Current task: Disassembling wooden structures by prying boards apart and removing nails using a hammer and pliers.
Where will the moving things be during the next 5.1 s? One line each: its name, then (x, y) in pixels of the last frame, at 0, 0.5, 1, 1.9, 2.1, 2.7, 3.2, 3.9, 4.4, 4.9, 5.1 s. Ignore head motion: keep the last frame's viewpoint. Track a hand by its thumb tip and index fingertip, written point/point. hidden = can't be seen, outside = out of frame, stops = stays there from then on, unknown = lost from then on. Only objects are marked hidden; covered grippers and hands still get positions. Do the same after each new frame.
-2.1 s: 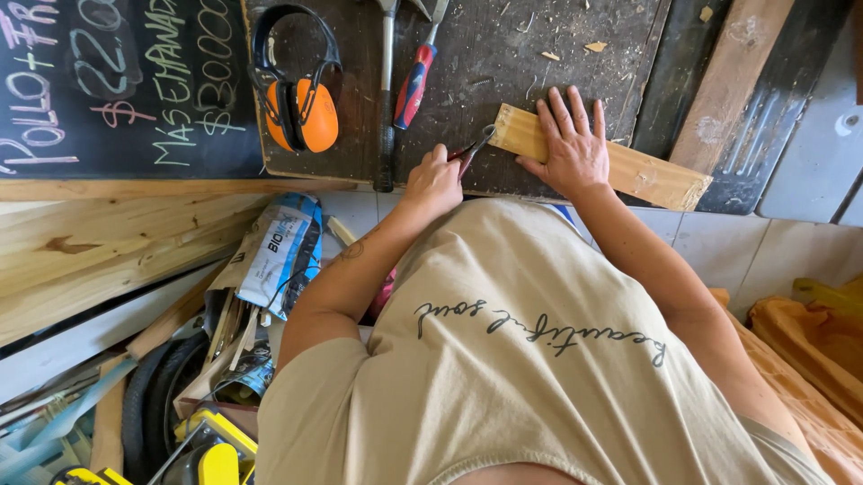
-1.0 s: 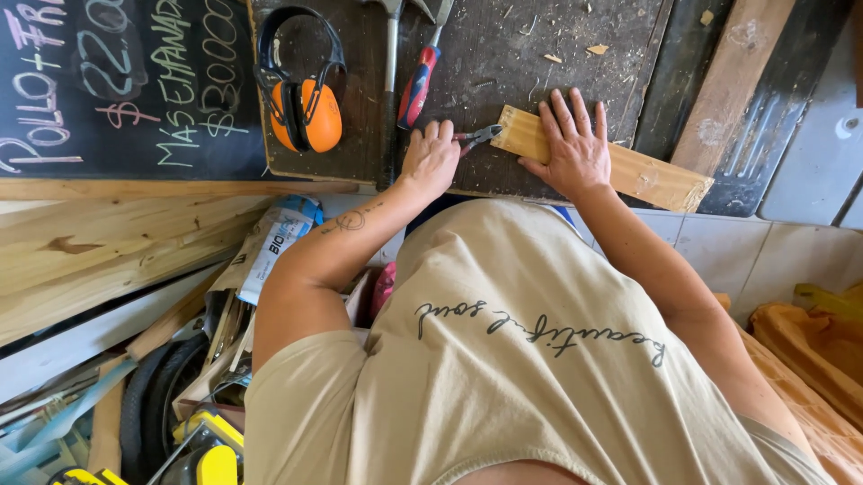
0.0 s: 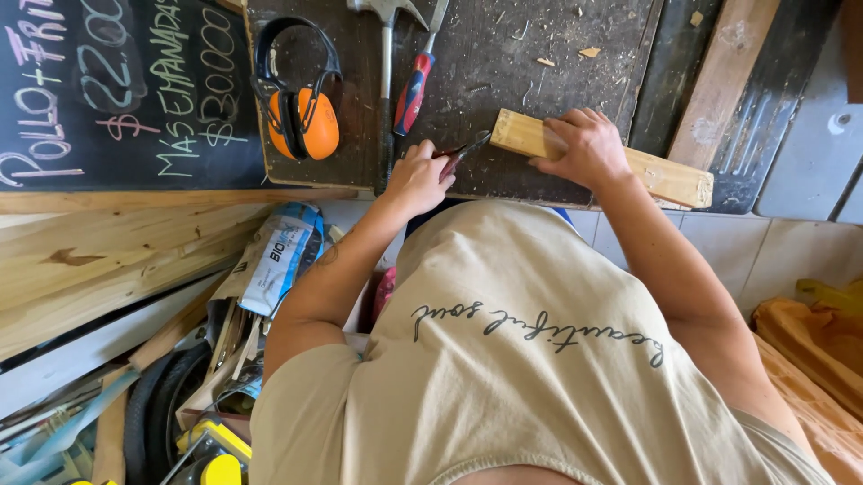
red-handled pliers: (462, 151) (465, 144) (468, 151) (460, 160) (471, 153) (507, 144) (482, 160) (483, 156) (489, 145) (483, 155) (482, 155)
left hand: (453, 179)/(445, 174) (448, 169)/(443, 161) (443, 181)/(444, 184) (440, 190)/(443, 189) (449, 187)/(450, 182) (485, 193)/(492, 197) (462, 193)/(459, 183) (462, 188)/(459, 187) (480, 193)/(487, 190) (463, 192)/(459, 183) (461, 190)/(457, 188)

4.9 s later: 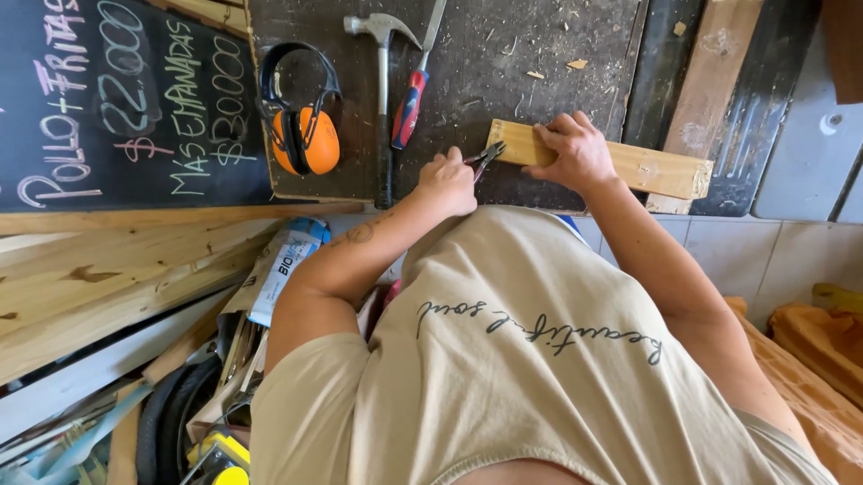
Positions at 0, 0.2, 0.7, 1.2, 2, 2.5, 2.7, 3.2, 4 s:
red-handled pliers: (480, 160) (479, 160) (466, 148) (477, 164) (473, 169) (453, 150) (448, 152) (442, 154) (443, 140)
short yellowish wooden plank: (599, 159) (598, 159) (597, 163) (597, 161) (596, 163) (592, 165) (596, 158) (616, 133) (558, 158)
left hand: (462, 197)/(458, 189) (460, 195)/(456, 193) (461, 193)/(470, 189) (457, 195)/(457, 185) (465, 202)/(469, 202) (452, 182)/(456, 174) (449, 181)/(447, 175) (445, 176)/(435, 173) (461, 175)/(448, 152)
right hand: (527, 164)/(535, 127) (526, 163)/(534, 126) (526, 166)/(535, 127) (526, 167)/(534, 127) (525, 166)/(535, 127) (526, 170)/(533, 131) (523, 167)/(536, 131) (569, 102)/(579, 105) (548, 140)/(548, 139)

